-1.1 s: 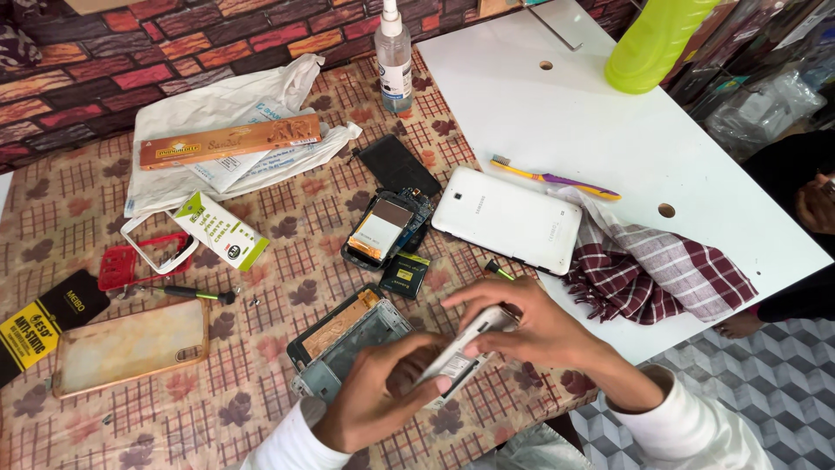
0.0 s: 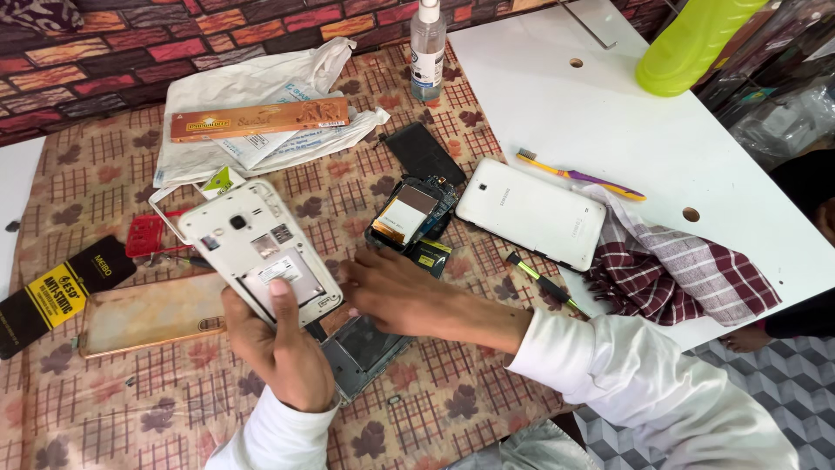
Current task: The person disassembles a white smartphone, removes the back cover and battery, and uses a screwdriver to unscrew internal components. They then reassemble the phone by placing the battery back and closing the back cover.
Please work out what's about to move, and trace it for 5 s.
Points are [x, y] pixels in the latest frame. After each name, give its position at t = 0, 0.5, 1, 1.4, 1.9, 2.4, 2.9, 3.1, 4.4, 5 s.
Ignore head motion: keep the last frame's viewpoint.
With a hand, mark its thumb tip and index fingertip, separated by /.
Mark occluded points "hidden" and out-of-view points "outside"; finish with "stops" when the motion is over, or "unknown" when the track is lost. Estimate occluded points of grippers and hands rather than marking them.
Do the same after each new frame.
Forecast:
white smartphone body: [261, 255] [283, 255] [297, 254] [300, 255] [319, 257] [364, 271] [390, 303] [386, 317] [397, 330] [385, 323]
phone display panel with copper backing: [339, 317] [363, 314] [368, 312] [368, 309] [380, 279] [467, 254] [499, 261] [476, 288] [447, 342] [454, 344]
gray metal phone frame: [364, 349] [397, 357] stops
left hand: [275, 281]/[265, 268] [294, 279]/[284, 261] [303, 278]/[299, 262] [304, 279]/[301, 264] [316, 277]/[324, 271] [349, 282]/[361, 261] [392, 302]/[412, 276] [401, 315]/[421, 298] [406, 329]/[412, 307] [365, 299]/[408, 281]
right hand: [367, 315]/[349, 296] [394, 301]/[368, 284] [418, 292]/[411, 296] [397, 287]/[398, 285] [397, 258]/[393, 252] [511, 232]/[520, 224] [560, 275]/[561, 281] [502, 342]/[507, 347] [488, 343]/[409, 357] [470, 343]/[441, 299]

